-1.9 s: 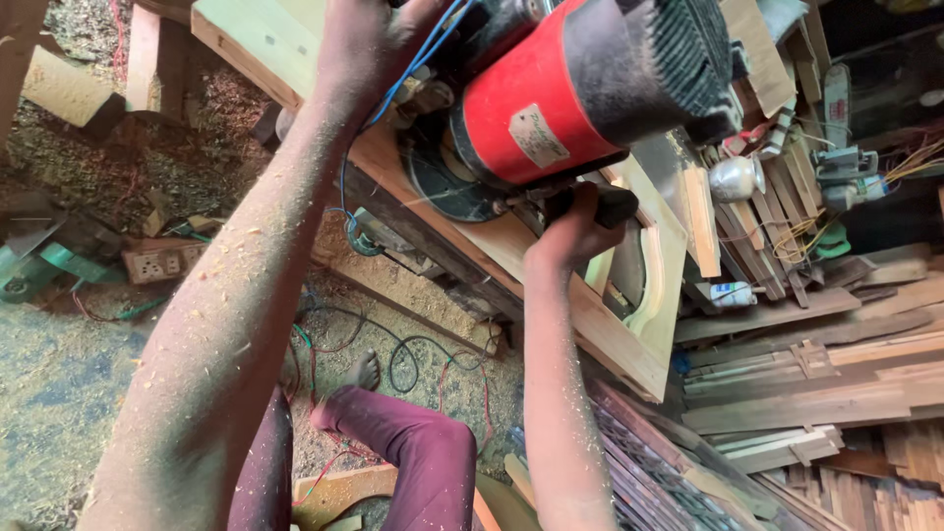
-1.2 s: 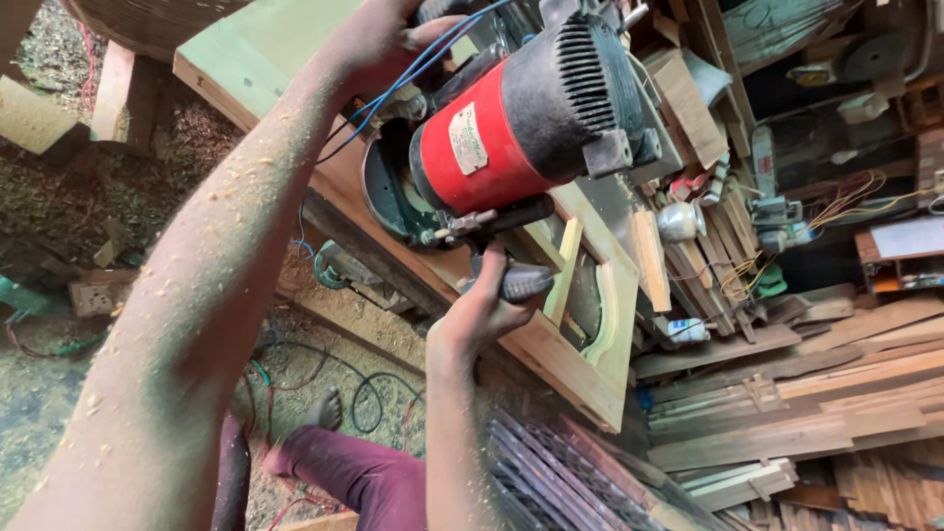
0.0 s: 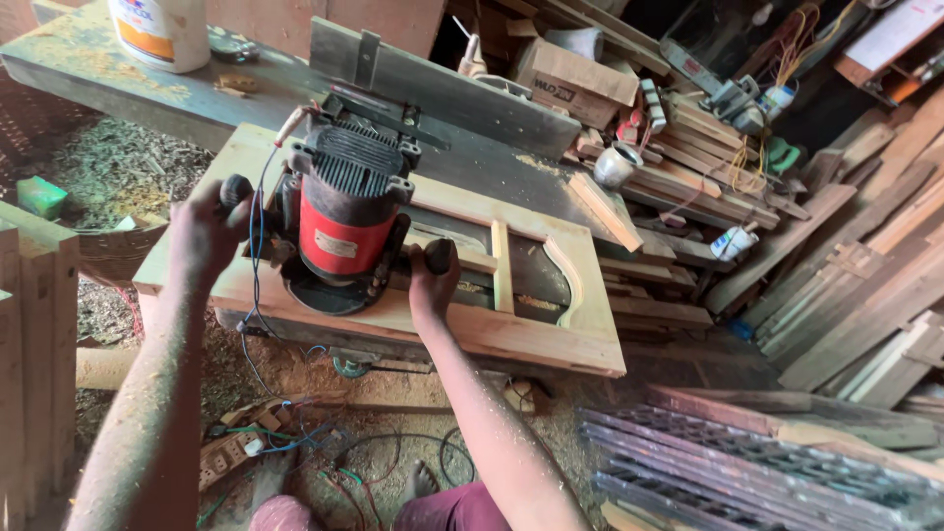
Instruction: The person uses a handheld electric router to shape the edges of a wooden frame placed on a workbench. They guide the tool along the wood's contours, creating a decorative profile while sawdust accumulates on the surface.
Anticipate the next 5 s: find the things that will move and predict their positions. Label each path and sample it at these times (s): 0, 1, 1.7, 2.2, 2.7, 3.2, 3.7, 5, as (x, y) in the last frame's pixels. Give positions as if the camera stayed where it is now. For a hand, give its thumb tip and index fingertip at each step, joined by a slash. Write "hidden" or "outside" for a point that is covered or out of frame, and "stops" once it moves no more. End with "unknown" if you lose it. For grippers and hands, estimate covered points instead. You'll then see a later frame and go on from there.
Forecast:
red and black electric router: (344, 214) (340, 214) (340, 208) (344, 199) (343, 194) (340, 189) (328, 187) (339, 187)
left hand: (252, 199)/(240, 201) (245, 197)/(232, 205) (244, 197)/(233, 202) (248, 187)/(239, 192) (249, 182)/(239, 187) (250, 171)/(242, 174) (253, 157)/(248, 159) (255, 162)/(243, 166)
right hand: (415, 247)/(424, 257) (413, 238)/(424, 245) (413, 231)/(422, 239) (413, 224)/(422, 234) (413, 221)/(421, 231) (409, 221)/(419, 233) (388, 250)/(406, 258) (399, 231)/(413, 244)

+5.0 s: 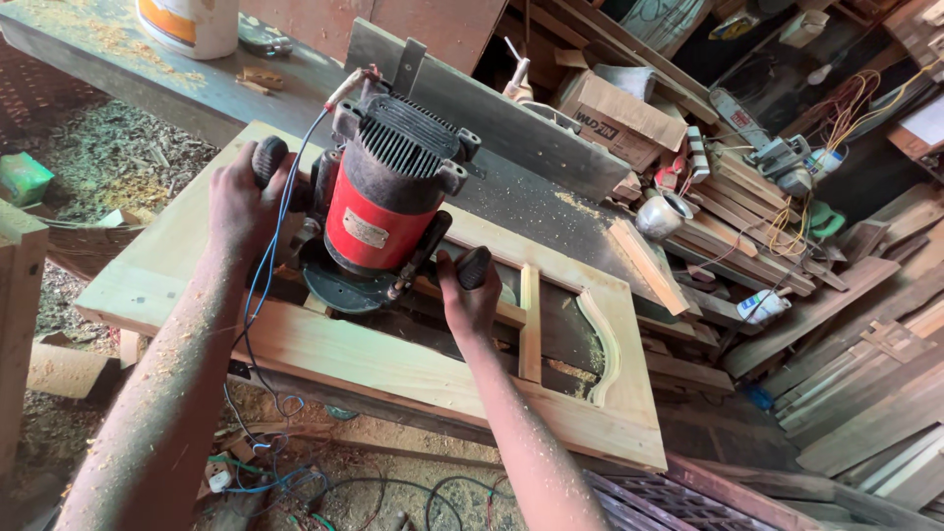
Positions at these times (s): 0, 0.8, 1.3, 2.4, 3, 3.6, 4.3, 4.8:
red and black electric router: (382, 201) (378, 196) (387, 183) (402, 198) (412, 205) stops
left hand: (294, 161)/(280, 164) (294, 154)/(264, 133) (326, 137)/(322, 119) (302, 172)/(293, 148) (308, 184)/(305, 159) (308, 196)/(304, 167) (301, 205)/(293, 173) (308, 204)/(300, 175)
right hand: (442, 257)/(454, 273) (430, 282)/(446, 286) (413, 306)/(461, 274) (456, 286)/(479, 268) (464, 291)/(487, 273) (469, 292)/(493, 278) (468, 287)/(491, 261) (472, 284)/(491, 264)

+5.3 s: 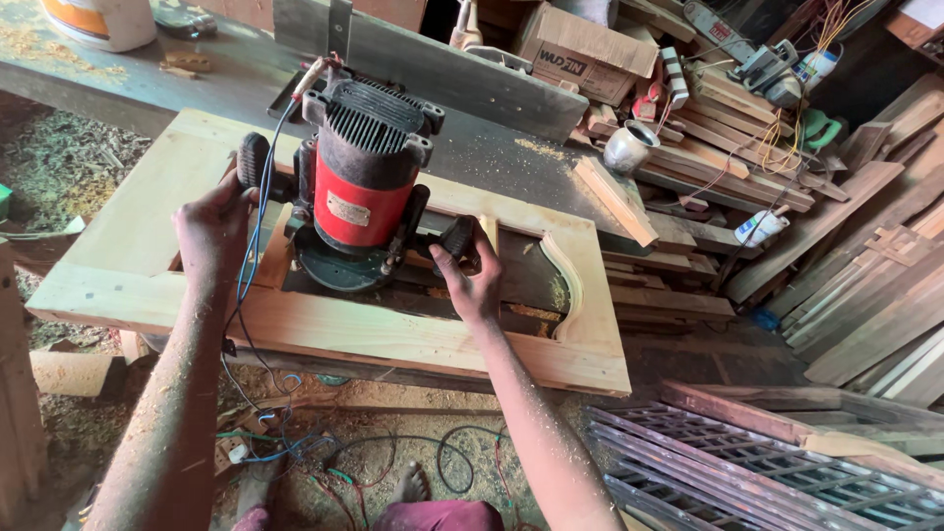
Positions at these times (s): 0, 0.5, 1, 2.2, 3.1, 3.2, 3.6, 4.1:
red and black electric router: (360, 180) (371, 181) (380, 183) (419, 194) (449, 201) (450, 201) (460, 204) (477, 209)
left hand: (257, 192)/(244, 162) (269, 192)/(258, 160) (278, 192)/(267, 160) (312, 207)/(304, 177) (350, 208)/(339, 179) (353, 207)/(343, 178) (364, 210)/(352, 180) (380, 214)/(372, 184)
right hand: (435, 250)/(453, 227) (444, 248)/(462, 231) (452, 251)/(471, 227) (484, 259)/(503, 239) (511, 267)/(524, 255) (512, 267)/(526, 256) (521, 270)/(533, 263) (533, 273)/(546, 258)

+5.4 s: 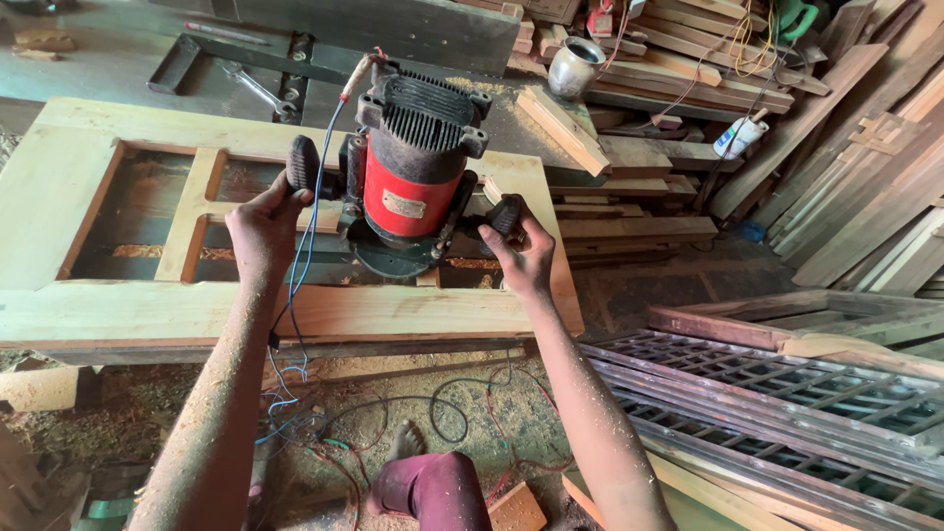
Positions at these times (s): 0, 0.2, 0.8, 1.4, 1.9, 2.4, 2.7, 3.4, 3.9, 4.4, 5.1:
red and black electric router: (413, 171) (419, 172) (435, 175) (447, 178) (449, 167) (451, 177) (448, 179) (434, 181) (412, 176) (352, 167) (272, 159)
left hand: (308, 193)/(289, 161) (315, 192)/(297, 163) (333, 196)/(314, 167) (353, 172)/(341, 145) (366, 155)/(363, 134) (352, 175)/(339, 158) (341, 183)/(328, 166) (325, 188)/(312, 170) (300, 188)/(284, 162) (238, 185)/(218, 156) (152, 181)/(124, 157)
right hand: (486, 230)/(499, 205) (491, 229)/(504, 209) (504, 230)/(516, 211) (509, 255)/(527, 236) (492, 268)/(516, 250) (512, 257)/(532, 241) (508, 251)/(528, 236) (498, 251)/(518, 247) (476, 251)/(494, 243) (428, 240)/(447, 227) (362, 224)/(384, 212)

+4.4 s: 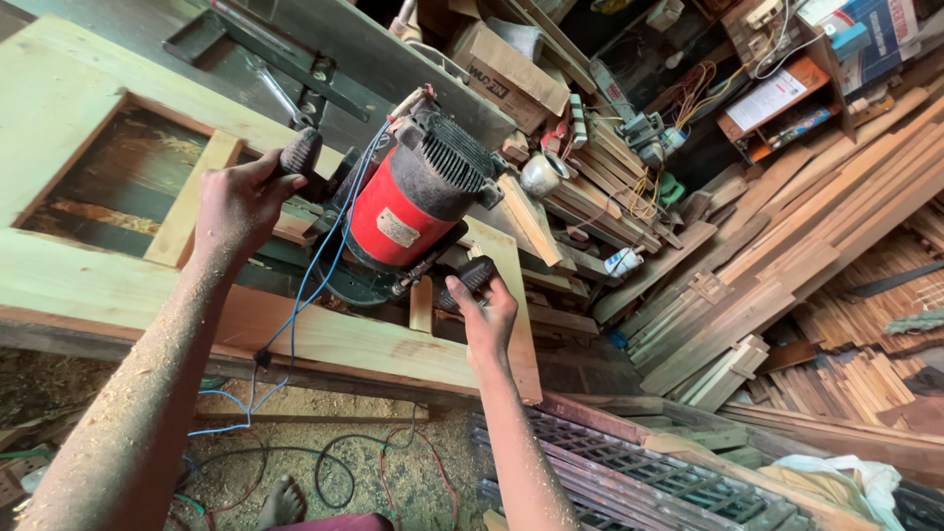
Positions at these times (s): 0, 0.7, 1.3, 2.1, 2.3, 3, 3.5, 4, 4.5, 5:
red and black electric router: (410, 201) (346, 169) (305, 147) (294, 139) (288, 137) (261, 126) (269, 135) (246, 155) (244, 179) (233, 192)
left hand: (301, 180)/(291, 147) (219, 146)/(201, 114) (168, 130)/(152, 109) (149, 123)/(138, 106) (139, 124)/(134, 91) (110, 107)/(100, 78) (107, 100)/(119, 104) (74, 124)/(91, 140) (67, 155)/(74, 157) (57, 186)/(56, 172)
right hand: (452, 282)/(463, 275) (401, 251)/(417, 246) (373, 234)/(391, 221) (365, 227)/(384, 214) (364, 227)/(384, 213) (344, 218)/(368, 200) (358, 213)/(374, 193) (348, 227)/(367, 198) (345, 250)/(362, 219) (338, 252)/(364, 214)

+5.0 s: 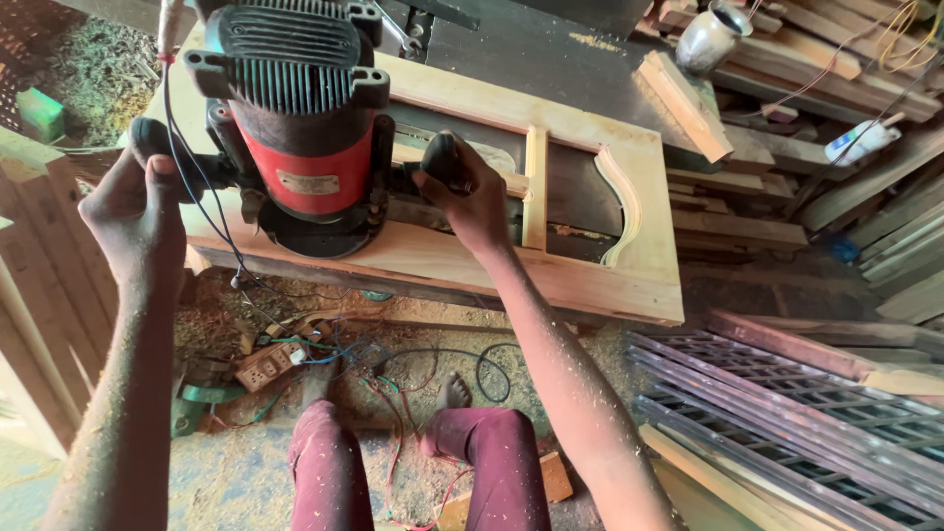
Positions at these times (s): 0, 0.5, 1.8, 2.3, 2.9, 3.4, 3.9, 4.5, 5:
red and black electric router: (305, 136) (267, 139) (240, 133) (244, 141) (276, 147) (267, 153) (257, 143) (282, 153) (299, 157)
left hand: (163, 155)/(175, 144) (103, 212)/(118, 183) (68, 193)/(120, 183) (70, 201)/(126, 183) (115, 203)/(164, 192) (85, 206)/(144, 190) (64, 199)/(106, 155) (107, 196)/(166, 185) (127, 193)/(182, 190)
right hand: (415, 181)/(443, 136) (378, 136)/(389, 136) (351, 130)/(376, 138) (360, 156)/(383, 154) (388, 163)/(411, 167) (380, 167)/(403, 164) (370, 164)/(393, 158) (386, 169)/(408, 168) (398, 175)/(419, 172)

